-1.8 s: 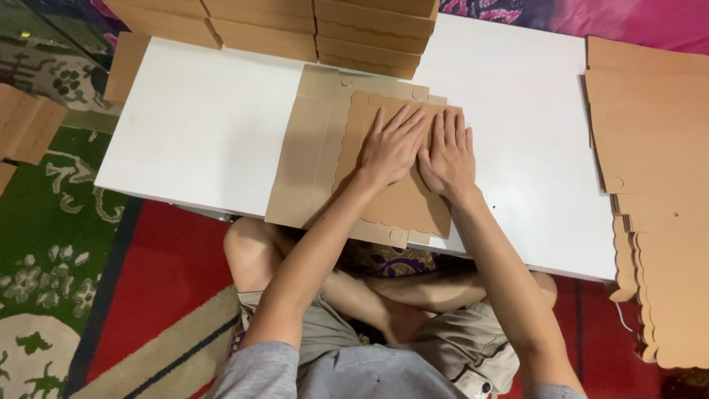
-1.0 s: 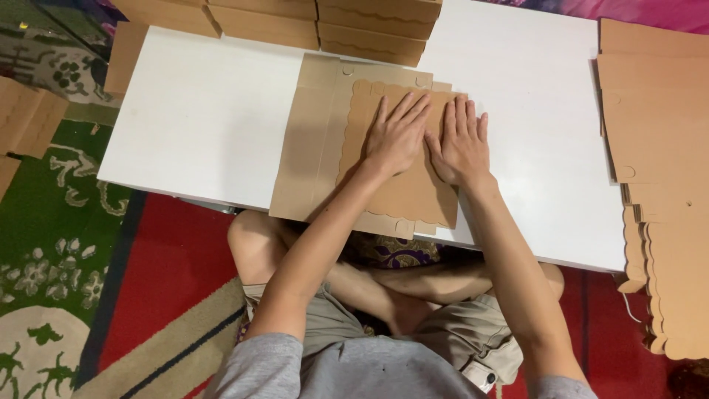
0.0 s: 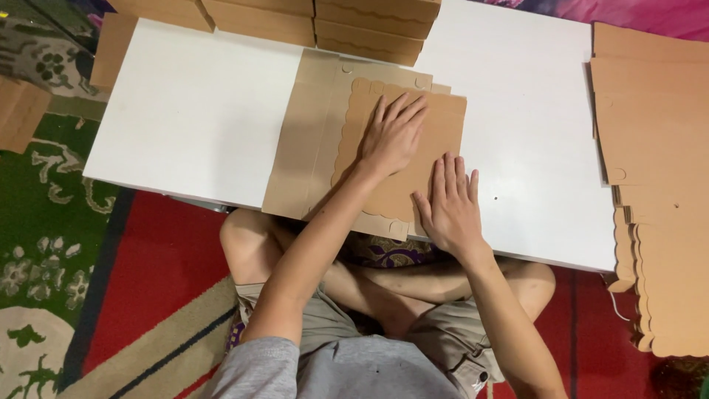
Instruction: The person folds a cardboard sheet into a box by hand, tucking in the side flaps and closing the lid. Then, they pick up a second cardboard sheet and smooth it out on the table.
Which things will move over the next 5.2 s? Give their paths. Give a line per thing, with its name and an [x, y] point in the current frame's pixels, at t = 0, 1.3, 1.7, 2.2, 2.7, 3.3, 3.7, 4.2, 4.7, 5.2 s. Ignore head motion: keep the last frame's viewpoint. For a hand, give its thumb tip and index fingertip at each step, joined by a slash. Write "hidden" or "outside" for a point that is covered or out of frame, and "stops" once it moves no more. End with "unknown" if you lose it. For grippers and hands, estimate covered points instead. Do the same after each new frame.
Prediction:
right hand: [414, 189]/[439, 160] [413, 147]/[434, 122] [409, 182]/[428, 154] [410, 170]/[432, 143] [413, 145]/[437, 119] [410, 176]/[433, 149] [413, 151]/[433, 127] [414, 142]/[430, 117] [406, 179]/[426, 152] [406, 159]/[427, 133]

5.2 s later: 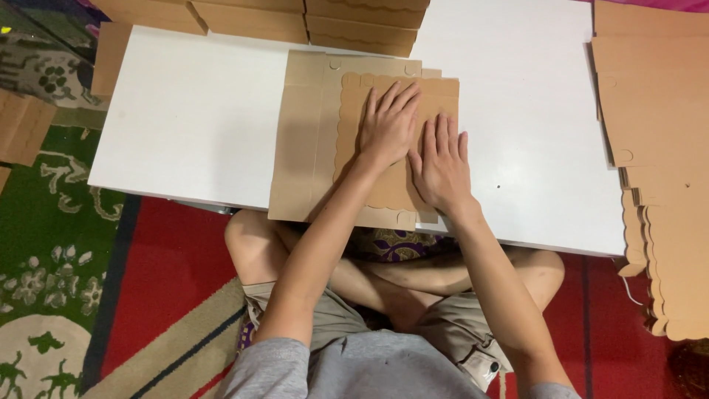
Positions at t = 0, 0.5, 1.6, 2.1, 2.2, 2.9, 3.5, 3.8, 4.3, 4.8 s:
left hand: [414, 115]/[420, 97] [412, 115]/[418, 96] [410, 114]/[417, 96] [412, 114]/[418, 97] [411, 113]/[417, 96] [412, 113]/[417, 95] [411, 112]/[416, 95] [413, 111]/[416, 99] [418, 113]/[412, 116] [408, 109]/[409, 100]
right hand: [407, 152]/[428, 124] [408, 143]/[428, 113] [404, 163]/[426, 135] [410, 133]/[431, 107] [409, 138]/[430, 112] [406, 143]/[427, 115] [404, 142]/[424, 113] [414, 158]/[422, 138] [421, 121]/[429, 114] [404, 133]/[421, 109]

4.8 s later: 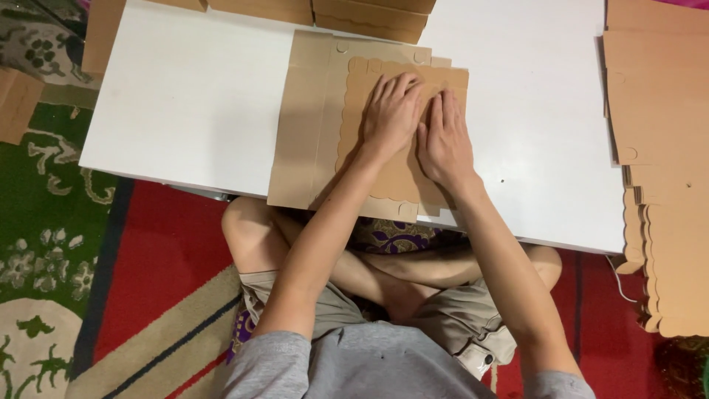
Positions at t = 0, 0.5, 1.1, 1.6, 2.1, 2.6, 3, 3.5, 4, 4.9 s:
brown cardboard box sheet with scalloped edges: [378, 125] [378, 124] [379, 125] [378, 126] [380, 125] [382, 126] [380, 127] [380, 131] [393, 135] [388, 133]
left hand: [421, 99]/[422, 90] [417, 94]/[422, 84] [418, 95]/[422, 84] [418, 94]/[421, 85] [416, 97]/[420, 83] [352, 119]/[342, 91] [318, 121]/[292, 84] [331, 110]/[329, 90] [356, 134]/[356, 129] [360, 135]/[348, 106]
right hand: [417, 124]/[435, 99] [419, 135]/[436, 105] [421, 141]/[434, 115] [419, 143]/[435, 111] [420, 145]/[436, 115] [415, 144]/[430, 115] [414, 145]/[430, 117] [408, 146]/[425, 117] [387, 120]/[393, 100] [350, 102]/[347, 77]

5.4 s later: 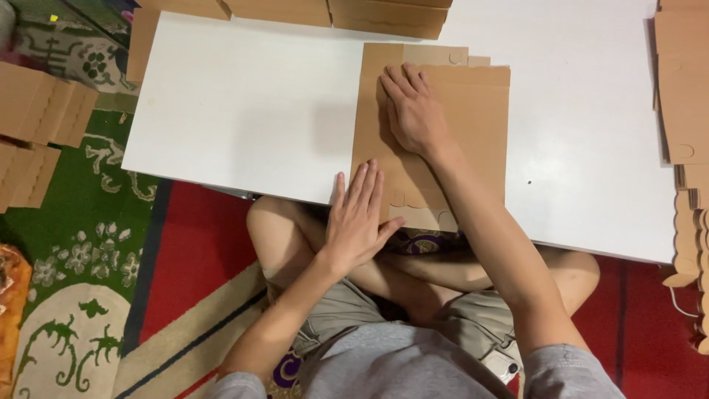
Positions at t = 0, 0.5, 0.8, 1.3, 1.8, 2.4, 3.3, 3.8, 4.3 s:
left hand: [405, 216]/[382, 167] [390, 129]/[378, 94] [395, 204]/[377, 162] [392, 116]/[380, 82] [398, 203]/[379, 160] [406, 140]/[390, 106] [400, 168]/[382, 133] [407, 188]/[384, 149] [408, 140]/[393, 105]
right hand: [393, 95]/[385, 80] [394, 106]/[387, 78] [398, 98]/[386, 80] [395, 110]/[389, 77] [399, 103]/[388, 78] [404, 98]/[401, 70] [394, 107]/[388, 79] [396, 105]/[392, 77] [399, 103]/[395, 78]

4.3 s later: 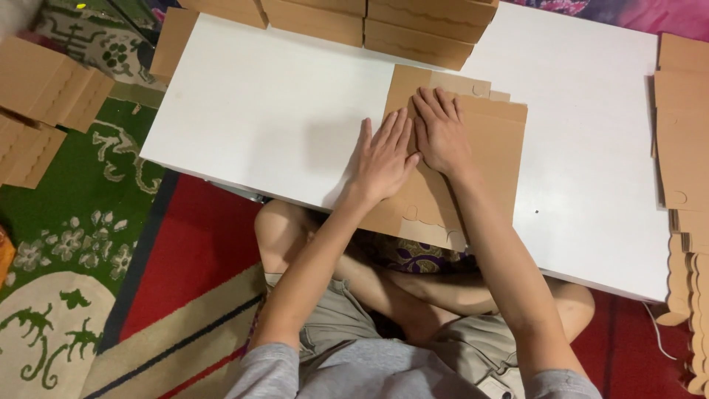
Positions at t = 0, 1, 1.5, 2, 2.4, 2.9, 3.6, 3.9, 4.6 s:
left hand: [422, 155]/[410, 122] [423, 163]/[406, 128] [415, 200]/[398, 161] [409, 144]/[400, 110] [409, 216]/[389, 173] [409, 168]/[398, 138] [410, 226]/[391, 182] [409, 178]/[399, 144] [412, 229]/[391, 182]

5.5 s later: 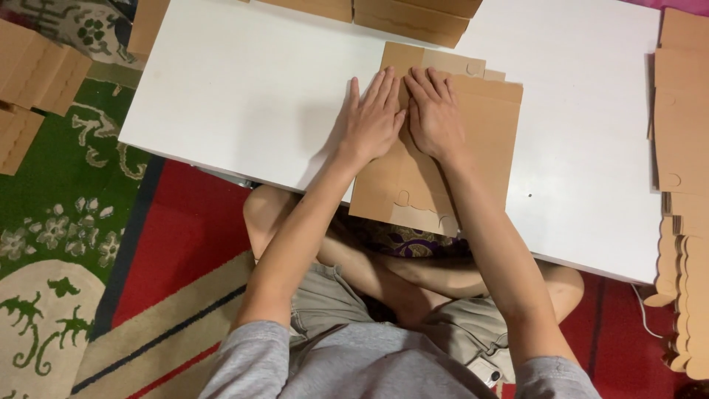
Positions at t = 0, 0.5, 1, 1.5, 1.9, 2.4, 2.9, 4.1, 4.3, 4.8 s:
brown cardboard box sheet with scalloped edges: [439, 136] [439, 140] [440, 137] [442, 138] [438, 141] [441, 141] [440, 144] [437, 148] [440, 146] [443, 152]
left hand: [404, 111]/[397, 76] [401, 205]/[384, 161] [409, 144]/[399, 108] [410, 182]/[393, 139] [412, 172]/[397, 131] [418, 158]/[398, 115] [401, 198]/[392, 167] [424, 167]/[397, 126] [421, 200]/[397, 156] [423, 171]/[399, 130]
right hand: [414, 98]/[407, 75] [420, 95]/[408, 81] [422, 96]/[412, 79] [416, 96]/[411, 84] [412, 97]/[407, 83] [417, 99]/[412, 85] stops

